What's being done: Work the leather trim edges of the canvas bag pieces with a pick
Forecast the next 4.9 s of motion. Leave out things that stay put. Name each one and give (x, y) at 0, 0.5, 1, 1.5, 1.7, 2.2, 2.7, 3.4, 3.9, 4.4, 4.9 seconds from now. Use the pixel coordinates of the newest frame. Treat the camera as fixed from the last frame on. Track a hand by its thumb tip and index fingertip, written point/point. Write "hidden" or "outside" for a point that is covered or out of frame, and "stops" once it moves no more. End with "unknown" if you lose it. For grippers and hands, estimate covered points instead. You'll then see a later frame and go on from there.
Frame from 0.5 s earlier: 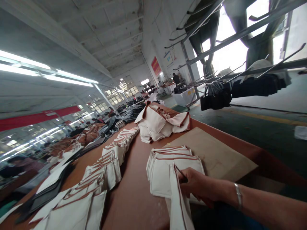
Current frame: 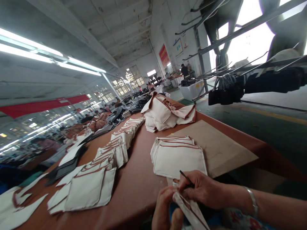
metal pick with red handle: (186, 178) (190, 171) (185, 188) (182, 182) (183, 182) (185, 180) (200, 212) (205, 220) (211, 221) (221, 153) (193, 185)
cream canvas bag with brown leather trim: (191, 212) outside outside hidden hidden hidden outside outside outside outside hidden
left hand: (175, 212)/(174, 192) (179, 217)/(179, 211) outside/(189, 225) (184, 229)/outside (185, 224)/(185, 229) (185, 212)/(184, 223) (193, 229)/(183, 221) (201, 229)/(191, 223) (199, 222)/(193, 220) outside (192, 215)/(191, 225)
right hand: (182, 197)/(181, 197) (182, 181)/(178, 186) (190, 219)/(178, 209) (185, 215)/(183, 210) (184, 210)/(184, 208) (191, 226)/(184, 207) (205, 217)/outside outside outside (196, 148)/(202, 158) (199, 213)/(194, 208)

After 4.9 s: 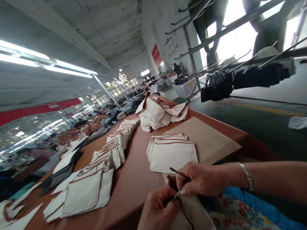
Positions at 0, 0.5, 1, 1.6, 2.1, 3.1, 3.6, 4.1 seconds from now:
metal pick with red handle: (181, 174) (178, 175) (195, 196) (184, 178) (189, 183) (162, 186) (174, 195) (166, 195)
cream canvas bag with brown leather trim: (192, 212) (191, 218) (187, 223) (196, 223) (192, 226) (185, 224) outside outside
left hand: (180, 200)/(179, 208) (178, 202)/(180, 210) (172, 197)/(175, 219) (186, 220)/outside outside/(184, 229) (163, 225)/outside unknown
right hand: (185, 197)/(182, 194) (186, 201)/(180, 198) (188, 205)/(187, 212) (183, 196)/(188, 206) (188, 215)/(197, 212) (165, 214)/(170, 207) (161, 221)/(176, 227) (176, 204)/(171, 210)

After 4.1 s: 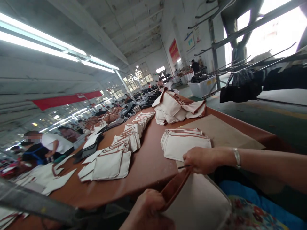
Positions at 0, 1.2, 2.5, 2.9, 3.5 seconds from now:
metal pick with red handle: (184, 167) (192, 159) (199, 152) (201, 149) (204, 146)
cream canvas bag with brown leather trim: (197, 203) (192, 175) (201, 154) (196, 140) (209, 137)
left hand: (176, 223)/(159, 217) (189, 183)/(186, 182) (196, 166)/(195, 173) unknown
right hand: (193, 175)/(188, 178) (193, 179)/(191, 175) (202, 166)/(198, 166) (207, 164)/(205, 169) (203, 152)/(210, 161)

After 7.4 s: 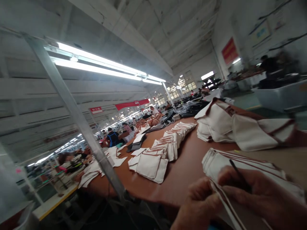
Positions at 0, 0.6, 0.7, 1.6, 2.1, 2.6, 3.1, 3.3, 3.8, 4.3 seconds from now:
metal pick with red handle: (240, 174) (260, 211) (263, 214) (266, 206) (268, 197) (272, 200) (270, 201) (269, 197) (266, 198) hidden
cream canvas bag with brown leather trim: (240, 211) outside outside outside outside outside outside outside outside outside
left hand: (222, 199)/(225, 197) (243, 223)/(239, 229) (242, 221)/(239, 228) (242, 216)/(246, 228) (247, 212)/(253, 226) (256, 217)/(251, 229) (261, 220)/outside (256, 218)/outside (262, 222)/outside (260, 220)/outside
right hand: (223, 186)/(223, 190) (256, 224)/(258, 225) (259, 225)/(256, 222) (274, 224)/(266, 223) (273, 226)/(269, 224) outside/(268, 224) outside/(270, 227) outside/(269, 226) (275, 229)/(267, 226) outside

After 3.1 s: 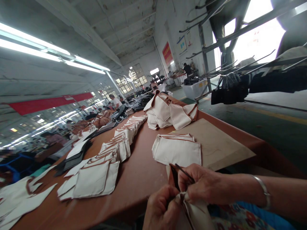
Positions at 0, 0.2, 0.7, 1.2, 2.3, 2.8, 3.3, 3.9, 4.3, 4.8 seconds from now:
metal pick with red handle: (185, 173) (184, 171) (183, 172) hidden (195, 193) (168, 182) (177, 166) (182, 179) (184, 183) (183, 175)
cream canvas bag with brown leather trim: (192, 212) (191, 212) (193, 213) (187, 218) (192, 220) (197, 219) (178, 215) (186, 221) (187, 218) (189, 213)
left hand: (180, 195)/(179, 206) (178, 195)/(178, 205) (181, 195)/(180, 204) (178, 198)/(176, 212) (183, 226)/(171, 220) (179, 198)/(179, 208) outside (183, 221)/(173, 207) (178, 204)/(174, 204) (179, 197)/(179, 203)
right hand: (191, 202)/(185, 197) (187, 198)/(184, 196) (187, 195)/(184, 196) (195, 211)/(186, 209) (194, 206)/(197, 206) (178, 219)/(163, 193) (177, 187)/(176, 181) (182, 210)/(182, 206) (184, 197)/(184, 199) (188, 200)/(185, 201)

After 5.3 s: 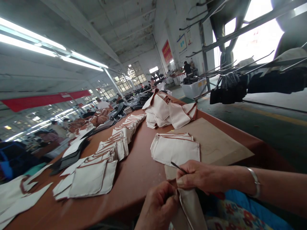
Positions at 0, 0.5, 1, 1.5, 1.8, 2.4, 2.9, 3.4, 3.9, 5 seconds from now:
metal pick with red handle: (180, 169) (179, 169) (186, 172) (187, 175) (188, 176) (190, 180) (186, 168) (186, 170) (191, 170) (184, 165)
cream canvas bag with brown leather trim: (188, 210) (190, 212) (194, 215) (195, 226) (202, 226) (203, 220) (193, 211) (196, 213) (198, 211) (178, 172)
left hand: (179, 195)/(177, 203) (182, 193)/(179, 200) (182, 194)/(180, 202) (186, 203)/(187, 215) (190, 206)/(185, 216) (182, 200)/(182, 212) (167, 201)/(168, 195) (174, 200)/(178, 193) (169, 201)/(174, 200) unknown
right hand: (182, 190)/(184, 189) (184, 195)/(179, 191) (188, 191)/(182, 193) (201, 218)/(194, 212) (207, 217)/(194, 211) (194, 203)/(195, 205) (184, 192)/(188, 198) (186, 195)/(189, 199) (192, 191)/(191, 194) (185, 189)/(176, 172)

